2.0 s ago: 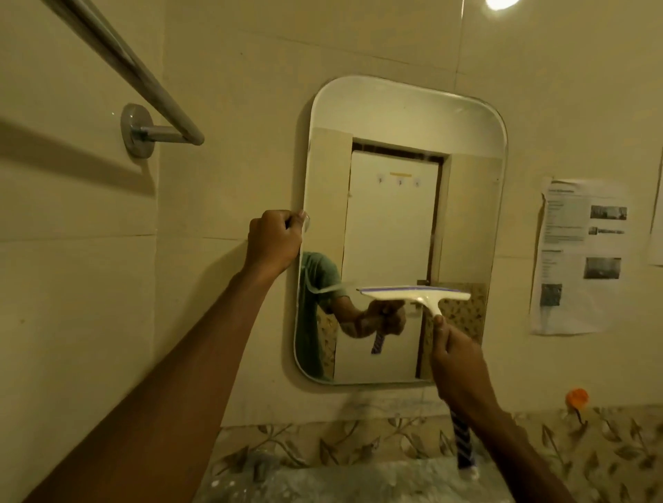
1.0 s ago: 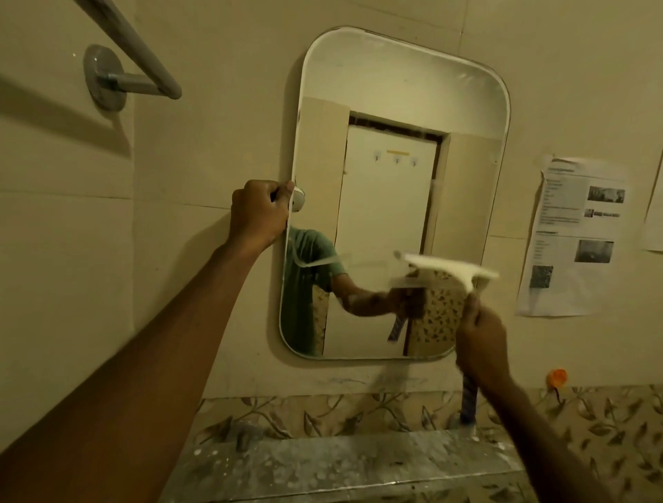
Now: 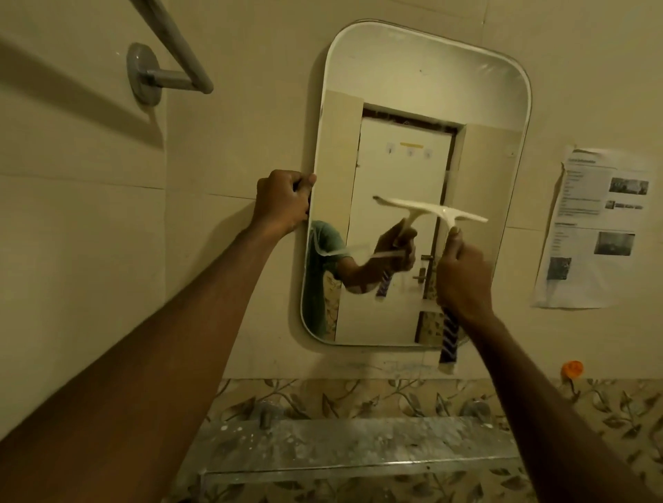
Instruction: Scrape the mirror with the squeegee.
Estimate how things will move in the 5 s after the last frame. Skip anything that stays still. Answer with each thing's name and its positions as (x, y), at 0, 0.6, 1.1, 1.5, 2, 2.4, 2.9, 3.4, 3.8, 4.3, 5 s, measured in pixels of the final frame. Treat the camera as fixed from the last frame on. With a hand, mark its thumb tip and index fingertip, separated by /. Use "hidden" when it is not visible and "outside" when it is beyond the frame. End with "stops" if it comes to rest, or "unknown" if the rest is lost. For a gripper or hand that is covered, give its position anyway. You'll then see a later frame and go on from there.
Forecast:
white squeegee with blue striped handle: (453, 247) (409, 274) (382, 253) (377, 314) (392, 354) (429, 362) (446, 346) (466, 301) (499, 205) (469, 86) (523, 127)
left hand: (313, 174)/(313, 188) (306, 155)/(313, 193) (299, 141)/(315, 190) (309, 160)/(313, 190) (307, 188)/(308, 218) (311, 190)/(309, 218) (315, 189)/(308, 221) (310, 190)/(311, 219) (303, 115)/(308, 154) (326, 62)/(325, 61) (324, 65)/(321, 74)
right hand: (451, 230)/(433, 261) (406, 256)/(391, 287) (375, 229)/(363, 259) (368, 297)/(358, 326) (383, 344)/(376, 372) (426, 349)/(414, 377) (443, 335)/(431, 361) (466, 290)/(447, 309) (500, 182)/(481, 219) (456, 55)/(456, 103) (516, 90)/(504, 139)

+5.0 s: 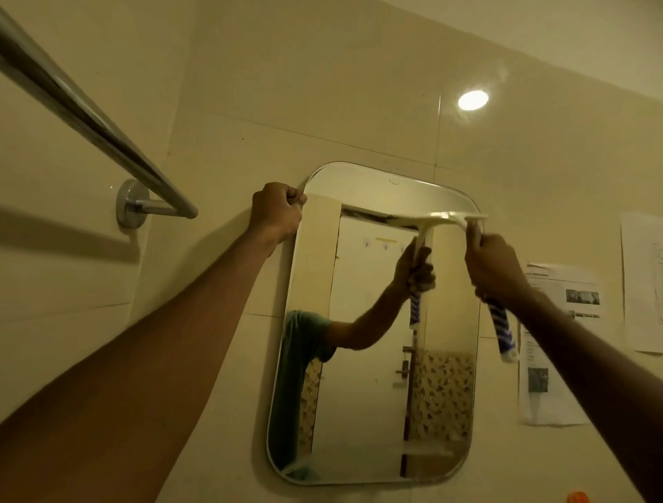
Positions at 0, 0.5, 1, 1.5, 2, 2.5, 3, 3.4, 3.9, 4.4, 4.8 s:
white squeegee with blue striped handle: (479, 252) (489, 241) (494, 233) (499, 235) (496, 293) (437, 340) (411, 320) (407, 229) (399, 219) (411, 262) (378, 383)
left hand: (301, 194)/(299, 200) (302, 195)/(300, 202) (302, 195)/(300, 202) (302, 194)/(300, 202) (302, 194)/(299, 200) (303, 195)/(301, 203) (296, 186)/(297, 212) (287, 181)/(303, 207) (273, 175)/(303, 204) (287, 188)/(298, 220) (293, 192)/(297, 226)
right hand: (467, 222)/(464, 261) (471, 201)/(471, 236) (476, 191)/(478, 227) (481, 197)/(480, 235) (483, 263)/(474, 282) (417, 315)/(411, 337) (392, 296)/(388, 320) (392, 206)/(390, 226) (383, 190)/(384, 211) (394, 226)/(391, 254) (350, 356)/(349, 380)

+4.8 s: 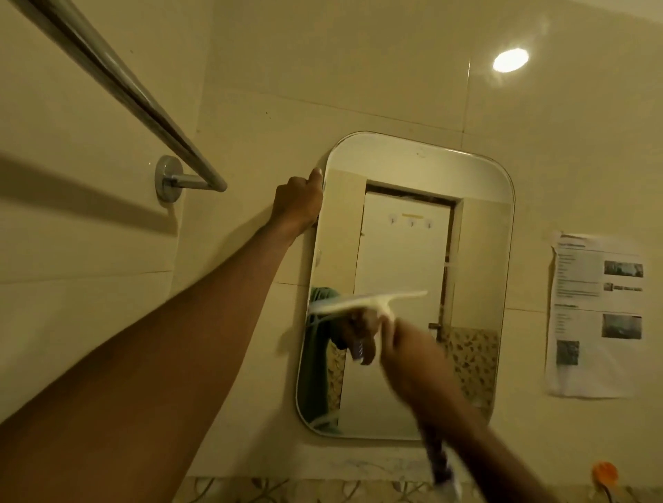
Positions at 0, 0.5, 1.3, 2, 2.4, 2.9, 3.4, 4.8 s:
white squeegee with blue striped handle: (399, 345) (430, 348) (505, 227) (496, 230) (495, 311) (452, 423) (395, 430) (469, 378)
left hand: (315, 164)/(320, 198) (323, 187)/(322, 202) (322, 185)/(321, 200) (323, 186)/(318, 201) (323, 187)/(318, 203) (319, 219)/(315, 226) (314, 245)/(313, 250) (312, 262)/(309, 270)
right hand: (373, 321)/(371, 343) (414, 321)/(407, 351) (492, 194)/(485, 223) (486, 203)/(478, 232) (486, 287)/(475, 318) (443, 396)/(429, 429) (392, 411)/(376, 442) (462, 352)/(447, 379)

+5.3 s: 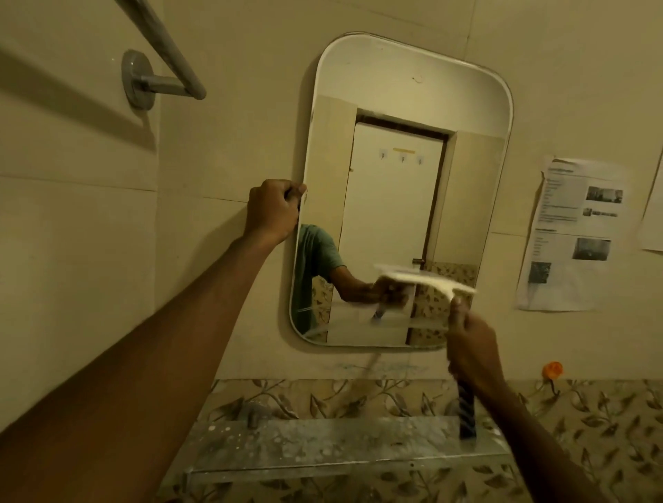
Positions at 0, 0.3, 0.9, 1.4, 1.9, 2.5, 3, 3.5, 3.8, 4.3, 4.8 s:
white squeegee with blue striped handle: (459, 323) (441, 358) (434, 371) (423, 368) (407, 373) (321, 395) (352, 358) (351, 352) (358, 401) (385, 409) (446, 372)
right hand: (454, 298)/(437, 324) (439, 341)/(425, 370) (440, 351)/(418, 379) (441, 350)/(418, 355) (422, 347)/(401, 353) (330, 369)/(305, 391) (351, 339)/(337, 363) (344, 337)/(337, 358) (348, 384)/(348, 407) (377, 384)/(369, 417) (445, 352)/(435, 384)

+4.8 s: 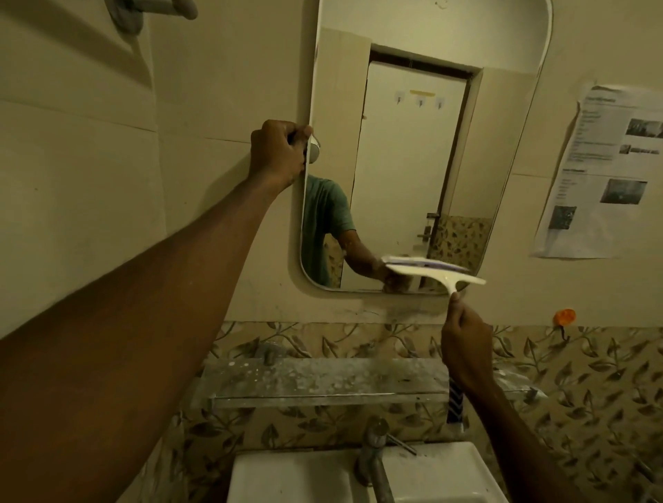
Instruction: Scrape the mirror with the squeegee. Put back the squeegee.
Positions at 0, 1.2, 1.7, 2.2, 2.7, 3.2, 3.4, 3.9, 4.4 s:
white squeegee with blue striped handle: (455, 314) (430, 258) (408, 353) (454, 345) (596, 431) outside outside outside outside
left hand: (309, 126)/(305, 131) (307, 126)/(305, 135) (302, 173)/(303, 185) (351, 278)/(346, 270) (500, 371)/(482, 344) outside outside outside outside
right hand: (455, 295)/(444, 326) (428, 238)/(414, 268) (403, 333)/(395, 363) (449, 322)/(440, 347) (587, 407)/(569, 427) outside outside outside outside

